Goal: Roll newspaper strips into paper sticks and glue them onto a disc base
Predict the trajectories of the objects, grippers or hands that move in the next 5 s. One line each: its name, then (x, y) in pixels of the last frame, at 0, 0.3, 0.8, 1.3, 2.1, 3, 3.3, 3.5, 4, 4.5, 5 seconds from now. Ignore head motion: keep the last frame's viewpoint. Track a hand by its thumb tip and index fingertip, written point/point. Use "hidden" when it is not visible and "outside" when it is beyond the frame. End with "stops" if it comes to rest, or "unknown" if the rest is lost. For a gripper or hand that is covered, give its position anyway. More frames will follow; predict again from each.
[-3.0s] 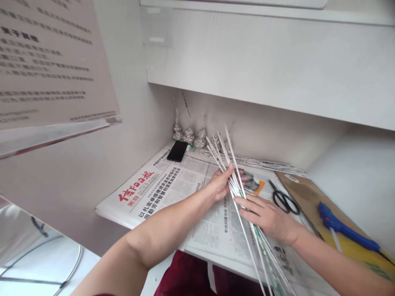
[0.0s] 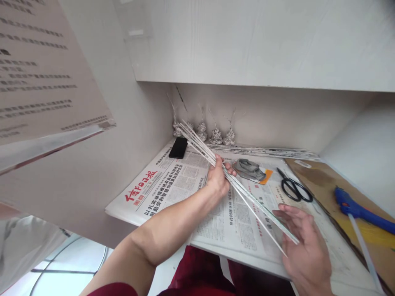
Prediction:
bundle of rolled newspaper sticks with green print: (228, 174) (227, 172) (223, 170) (239, 173) (232, 175) (230, 178) stops
left hand: (215, 152)/(221, 159) (215, 152)/(220, 159) (216, 152)/(219, 160) (216, 144)/(221, 150) (208, 142)/(212, 148) (206, 144)/(207, 147) (201, 146)/(206, 149) (203, 147)/(207, 148) (202, 146)/(205, 148) (206, 144)/(204, 147) (206, 145)/(205, 148)
right hand: (291, 220)/(282, 209) (272, 206)/(267, 203) (232, 187)/(226, 180) (241, 179)/(234, 179) (237, 181)/(230, 183) (235, 182)/(228, 186) stops

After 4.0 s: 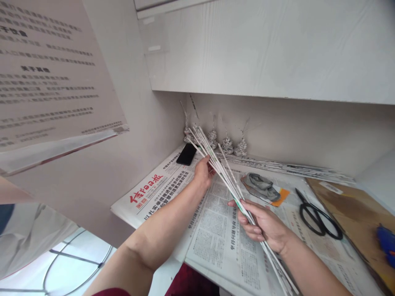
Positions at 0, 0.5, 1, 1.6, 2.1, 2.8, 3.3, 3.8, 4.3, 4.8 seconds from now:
bundle of rolled newspaper sticks with green print: (235, 193) (235, 193) (235, 192) (234, 191) (237, 190) (235, 191) (233, 188) (232, 190) (230, 188) (226, 189)
left hand: (209, 155)/(212, 158) (212, 153)/(211, 156) (212, 154)/(211, 157) (212, 154)/(211, 156) (210, 151)/(219, 152) (218, 156)/(218, 156) (219, 156)/(217, 159) (219, 156)/(216, 159) (220, 155)/(216, 160) (216, 155)/(215, 160)
right hand: (240, 201)/(232, 204) (239, 201)/(232, 204) (240, 200)/(232, 204) (239, 198)/(233, 199) (242, 199)/(234, 200) (240, 199)/(234, 202) (238, 199)/(232, 201) (236, 199)/(233, 200) (236, 200)/(235, 203) (258, 203)/(254, 206)

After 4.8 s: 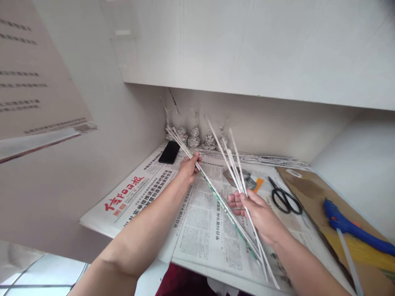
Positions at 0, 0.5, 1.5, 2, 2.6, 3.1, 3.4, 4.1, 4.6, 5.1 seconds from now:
bundle of rolled newspaper sticks with green print: (210, 184) (208, 183) (200, 177) (207, 180) (203, 176) (205, 180) (202, 177) (210, 163) (214, 162) (219, 170)
small bunch of white newspaper sticks: (244, 196) (290, 205) (240, 157) hidden hidden hidden hidden hidden hidden hidden
left hand: (200, 152)/(199, 156) (198, 151)/(198, 155) (192, 147)/(192, 152) (196, 148)/(198, 153) (198, 152)/(200, 156) (195, 148)/(199, 155) (186, 145)/(192, 152) (209, 154)/(207, 157) (211, 156)/(210, 157) (221, 165)/(218, 167)
right hand: (238, 194)/(236, 196) (280, 197)/(283, 197) (240, 156)/(236, 152) (230, 169)/(230, 175) (195, 216)/(176, 193) (228, 180)/(223, 186) (221, 203)/(213, 207) (259, 171)/(241, 178) (286, 169)/(263, 173) (308, 184)/(277, 190)

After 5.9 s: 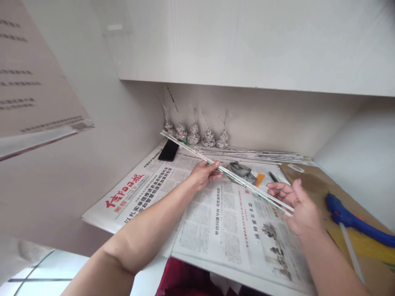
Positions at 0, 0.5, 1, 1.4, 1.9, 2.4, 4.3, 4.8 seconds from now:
bundle of rolled newspaper sticks with green print: (219, 168) (218, 166) (217, 167) (218, 166) (216, 165) (218, 166) (228, 183) (230, 187)
left hand: (220, 163)/(218, 163) (219, 161)/(217, 163) (220, 162)/(217, 164) (220, 163)/(217, 164) (219, 162)/(216, 164) (219, 162)/(216, 164) (229, 176)/(227, 175) (230, 177)/(228, 176)
right hand: (295, 177)/(271, 185) (296, 178)/(274, 184) (301, 179)/(278, 185) (308, 179)/(284, 184) (309, 179)/(284, 184) (306, 179)/(280, 184) (245, 227)/(232, 210) unknown

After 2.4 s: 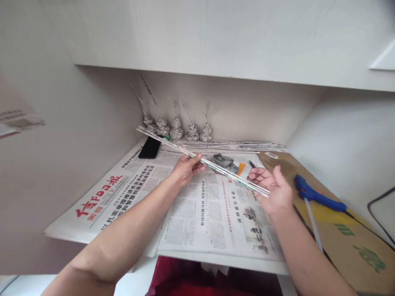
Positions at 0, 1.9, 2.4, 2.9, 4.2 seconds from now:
bundle of rolled newspaper sticks with green print: (201, 160) (211, 175) (213, 178) (210, 179) (209, 176)
left hand: (202, 155)/(200, 157) (212, 168)/(210, 167) (212, 169)/(210, 168) unknown
right hand: (279, 164)/(257, 171) (223, 216)/(210, 201) unknown

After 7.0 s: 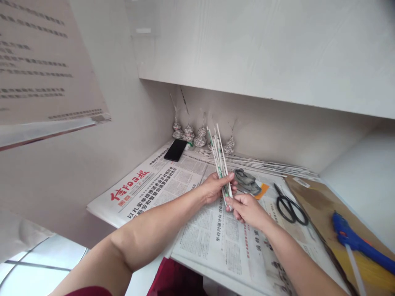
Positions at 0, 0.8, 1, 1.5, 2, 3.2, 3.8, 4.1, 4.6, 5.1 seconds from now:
bundle of rolled newspaper sticks with green print: (222, 169) (218, 168) (218, 169) (216, 168) (215, 165) (216, 160) (215, 160) (214, 161) (216, 160) (218, 161)
left hand: (234, 174)/(233, 177) (226, 164)/(225, 172) (230, 168)/(226, 175) (228, 165)/(226, 174) (225, 162)/(225, 170) (224, 159)/(226, 169) (231, 167)/(226, 175) (228, 165)/(224, 174) (229, 164)/(226, 173) (228, 165)/(228, 172)
right hand: (226, 197)/(229, 210) (224, 199)/(224, 206) (223, 198)/(225, 207) (223, 197)/(223, 206) (223, 203)/(225, 207) (224, 196)/(222, 205) (226, 193)/(224, 202) (230, 192)/(226, 194) (238, 186)/(234, 179) (239, 189)/(233, 182)

